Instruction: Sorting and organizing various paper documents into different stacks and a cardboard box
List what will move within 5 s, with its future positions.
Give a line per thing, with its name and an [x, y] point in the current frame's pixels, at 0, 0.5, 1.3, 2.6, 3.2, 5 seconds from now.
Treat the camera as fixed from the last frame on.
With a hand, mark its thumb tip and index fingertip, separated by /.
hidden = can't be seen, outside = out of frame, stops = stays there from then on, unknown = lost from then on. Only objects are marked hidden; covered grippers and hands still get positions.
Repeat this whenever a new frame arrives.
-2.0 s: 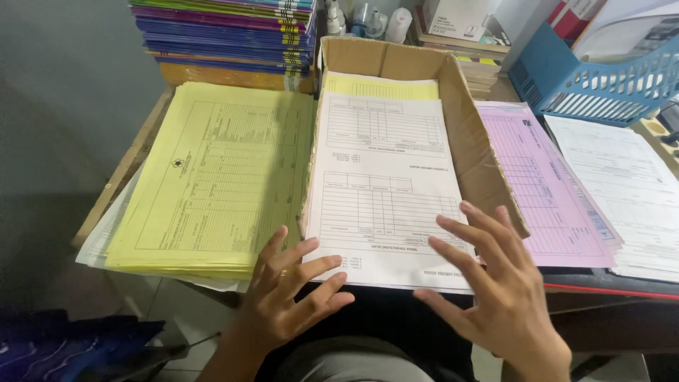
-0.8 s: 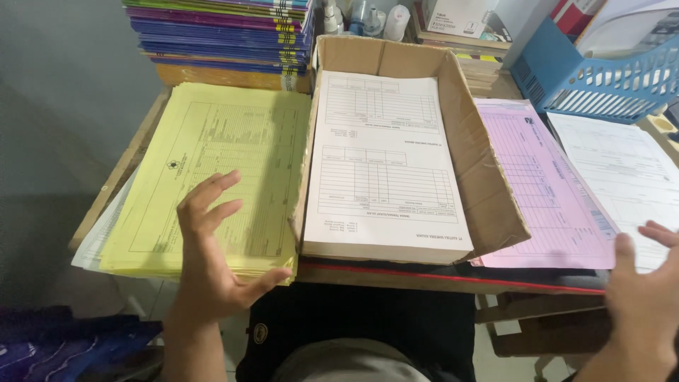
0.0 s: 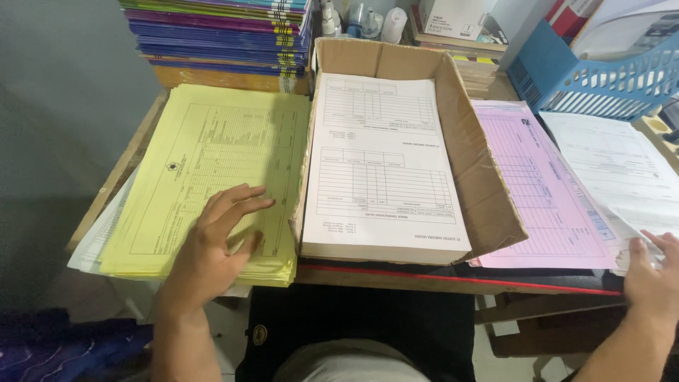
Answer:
yellow form with emblem: [214, 173] [213, 173] [209, 172] [218, 170] [216, 175] [392, 166]
white form with wide columns: [617, 180] [617, 180] [592, 171] [534, 171] [516, 149] hidden
pink form with table: [533, 183] [533, 183] [533, 183] [533, 183] [547, 201] hidden
left hand: [261, 236]/[272, 204] [233, 234]/[261, 219] [216, 235]/[249, 228] [269, 244]/[289, 226] [276, 255]/[242, 182] [416, 263]/[413, 216]
right hand: [639, 242]/[642, 234] [662, 248]/[652, 253] [627, 240]/[625, 236] [511, 260]/[519, 226] [585, 235]/[630, 229] unknown

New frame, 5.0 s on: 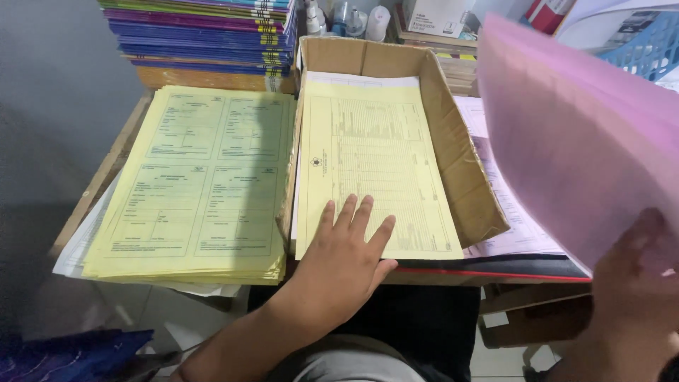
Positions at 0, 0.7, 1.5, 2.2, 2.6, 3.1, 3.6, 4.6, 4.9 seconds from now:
yellow form with emblem: [371, 168] [334, 88] hidden hidden hidden hidden hidden hidden hidden
white form with wide columns: hidden [375, 181] [367, 162] [364, 156] stops
white lined ledger form: [595, 179] [595, 179] [595, 179] [595, 179] [595, 179] [595, 179] [607, 187] [551, 170] [541, 161]
left hand: [397, 265]/[393, 218] [305, 299]/[269, 262] [323, 265]/[287, 262] [314, 243]/[261, 184] [308, 245]/[252, 184] [252, 266]/[212, 201] [239, 253]/[225, 213] [178, 250]/[204, 226] [179, 249]/[190, 210]

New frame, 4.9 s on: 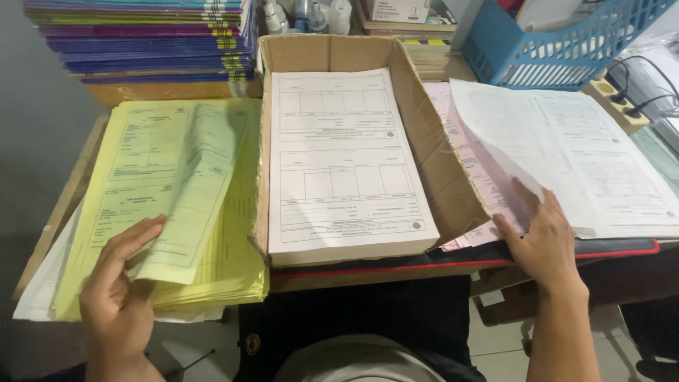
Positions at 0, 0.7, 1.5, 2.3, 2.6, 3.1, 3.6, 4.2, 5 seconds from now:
yellow four-panel form: [164, 191] [170, 190] [156, 123] [345, 164] [341, 167] [272, 162] [299, 82] [251, 221] hidden
white lined ledger form: [515, 151] [518, 144] [512, 157] [505, 178] [589, 138] [358, 146] [322, 185] [333, 161] [331, 161]
pink four-panel form: [477, 186] [477, 189] [488, 174] [496, 241] [548, 183] hidden hidden hidden hidden
left hand: [153, 276]/[158, 234] [183, 262]/[181, 233] [157, 223]/[149, 197] [401, 297]/[396, 204] [381, 280]/[356, 213] [366, 268]/[341, 242] [277, 298]/[233, 297] [291, 256]/[239, 275] [292, 267]/[232, 227]
right hand: [494, 216]/[514, 180] [496, 207]/[495, 188] [537, 208]/[533, 217] [528, 252]/[519, 251] [615, 195]/[634, 203] [382, 231]/[370, 204] [346, 326]/[345, 268] [391, 243]/[400, 224] [413, 242]/[444, 224]

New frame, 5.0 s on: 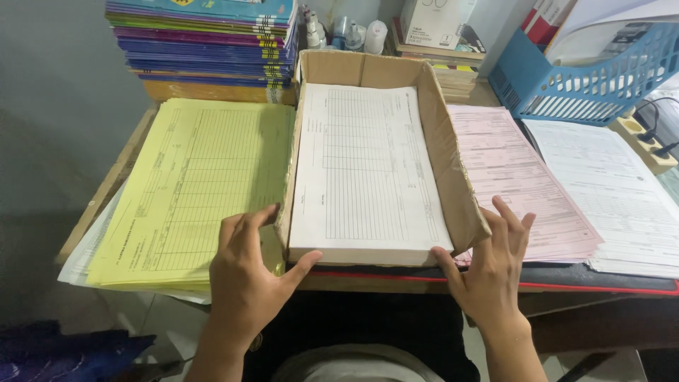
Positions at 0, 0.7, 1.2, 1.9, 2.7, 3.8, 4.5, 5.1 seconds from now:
yellow lined ledger form: [202, 186] [202, 186] [201, 188] [198, 183] [268, 142] [371, 169] [446, 225] [301, 203]
white form with round logos: [605, 191] [605, 191] [609, 181] [533, 169] [542, 183] [616, 82] [371, 175] [374, 183]
pink densely printed form: [517, 180] [517, 180] [517, 180] [517, 180] [517, 180] [552, 132] [444, 275] hidden
left hand: [321, 257]/[272, 215] [270, 273]/[238, 212] [231, 255]/[222, 203] [217, 247]/[206, 207] [274, 184]/[274, 156] [384, 282]/[383, 229] [332, 313]/[287, 294] [343, 286]/[298, 286]
right hand: [434, 248]/[466, 234] [605, 252]/[614, 231] [658, 244]/[651, 233] [508, 240]/[502, 208] [496, 247]/[504, 225] [629, 163]/[678, 154] [344, 275]/[336, 254] [416, 282]/[423, 255]

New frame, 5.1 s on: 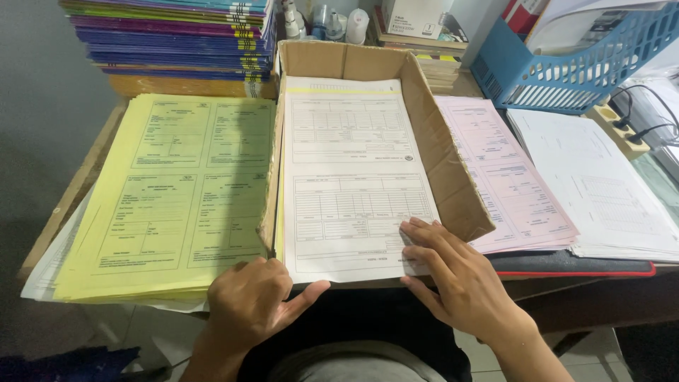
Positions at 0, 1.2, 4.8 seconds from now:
white form with round logos: [355, 178] [353, 160] [353, 160]
left hand: [327, 286]/[279, 288] [252, 274]/[227, 210] unknown
right hand: [401, 279]/[407, 251] [574, 232]/[584, 216] [580, 230]/[585, 219]

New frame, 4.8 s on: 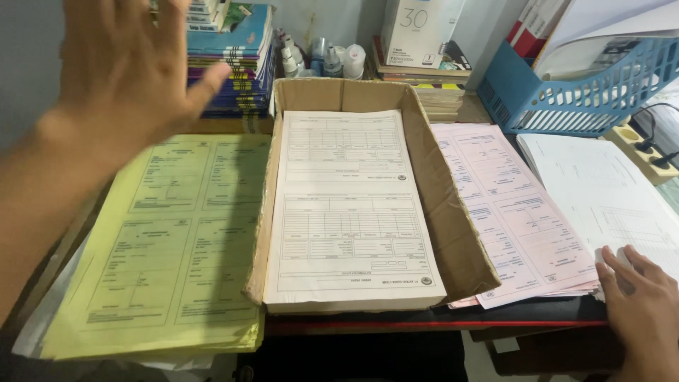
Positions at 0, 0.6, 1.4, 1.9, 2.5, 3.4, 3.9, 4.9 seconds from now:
yellow four-panel form: [175, 228] [175, 228] [187, 231] [176, 233] [233, 222] [348, 207] [343, 206] [339, 208]
white form with small tables: [605, 202] [606, 204] [547, 211] [550, 219] [512, 212] [517, 204] [508, 209] [516, 210]
pink four-panel form: [509, 207] [509, 207] [509, 207] [509, 207] [509, 207] [509, 207] [508, 301] [510, 296]
right hand: [601, 265]/[605, 252] [637, 261]/[633, 260] [585, 272]/[589, 277] [551, 270]/[565, 281] [572, 287]/[615, 320] [589, 276]/[617, 274] [544, 292]/[536, 298] [549, 309]/[540, 308]

